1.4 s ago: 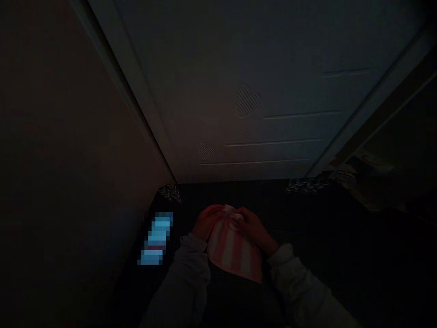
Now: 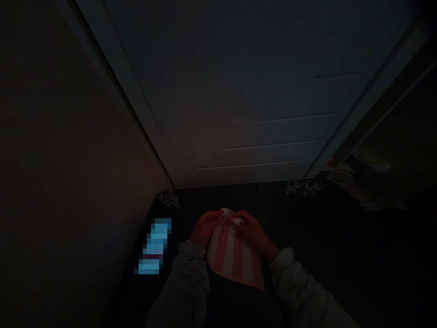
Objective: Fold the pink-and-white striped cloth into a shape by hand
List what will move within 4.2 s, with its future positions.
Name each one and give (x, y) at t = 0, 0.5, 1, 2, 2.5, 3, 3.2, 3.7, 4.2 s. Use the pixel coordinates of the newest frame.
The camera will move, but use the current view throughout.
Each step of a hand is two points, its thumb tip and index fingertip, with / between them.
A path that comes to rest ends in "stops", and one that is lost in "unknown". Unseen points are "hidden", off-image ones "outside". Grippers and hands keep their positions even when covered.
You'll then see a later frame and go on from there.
left hand: (221, 221)/(220, 215) (218, 214)/(221, 215) (219, 218)/(222, 212) (223, 223)/(223, 214) (220, 219)/(220, 212) (220, 220)/(221, 214) (218, 218)/(220, 213) (214, 215)/(215, 210) (214, 214)/(214, 210)

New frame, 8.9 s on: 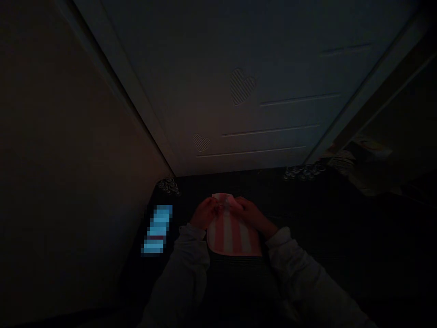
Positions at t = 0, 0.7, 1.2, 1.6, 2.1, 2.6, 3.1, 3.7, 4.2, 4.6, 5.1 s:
left hand: (216, 199)/(217, 202) (217, 199)/(219, 202) (216, 198)/(219, 202) (220, 204)/(216, 197) (217, 200)/(219, 206) (224, 207)/(221, 199) (222, 204)/(222, 203) (219, 202)/(221, 208) (225, 209)/(223, 200) (220, 202)/(221, 206) (224, 207)/(222, 201)
right hand: (231, 209)/(230, 207) (232, 207)/(231, 208) (232, 206)/(232, 207) (234, 202)/(232, 205) (233, 205)/(235, 209) (234, 202)/(234, 204) (234, 202)/(234, 206) (232, 205)/(235, 211) (235, 201)/(232, 198) (232, 205)/(235, 209) (234, 202)/(231, 199)

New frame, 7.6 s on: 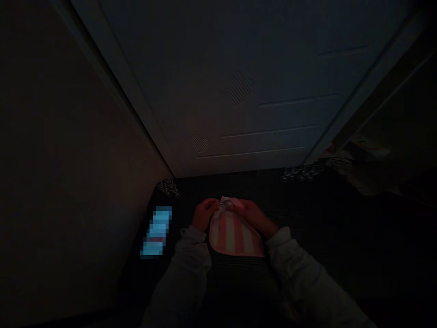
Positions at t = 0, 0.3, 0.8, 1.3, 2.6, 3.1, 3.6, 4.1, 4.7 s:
left hand: (219, 204)/(219, 202) (219, 204)/(219, 203) (221, 207)/(220, 201) (221, 207)/(221, 201) (222, 207)/(221, 201) (224, 208)/(224, 202) (225, 212)/(225, 204) stops
right hand: (231, 206)/(228, 208) (231, 205)/(228, 202) (232, 205)/(229, 203) (233, 204)/(229, 200) (234, 203)/(230, 197) (230, 205)/(230, 204) (232, 206)/(232, 208) (233, 205)/(233, 209) (230, 209)/(232, 204)

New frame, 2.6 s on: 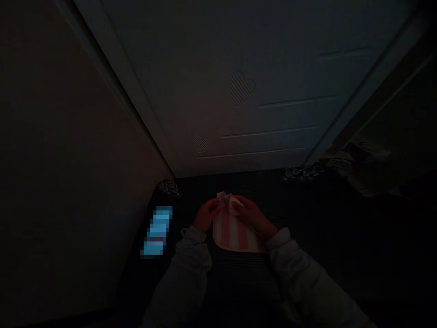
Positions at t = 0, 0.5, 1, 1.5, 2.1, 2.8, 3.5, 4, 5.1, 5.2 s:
left hand: (222, 207)/(222, 201) (224, 208)/(224, 202) (225, 213)/(225, 204) (226, 215)/(227, 206) (226, 214)/(225, 204) (225, 212)/(224, 204) (223, 211)/(222, 202) (222, 211)/(222, 202) (232, 218)/(232, 211) (231, 217)/(233, 211)
right hand: (234, 203)/(231, 197) (231, 206)/(231, 205) (232, 207)/(232, 208) (233, 205)/(233, 210) (231, 209)/(232, 205) (230, 211)/(229, 205) (229, 212)/(230, 203) (231, 211)/(230, 206) (234, 216)/(232, 214) (234, 214)/(232, 211)

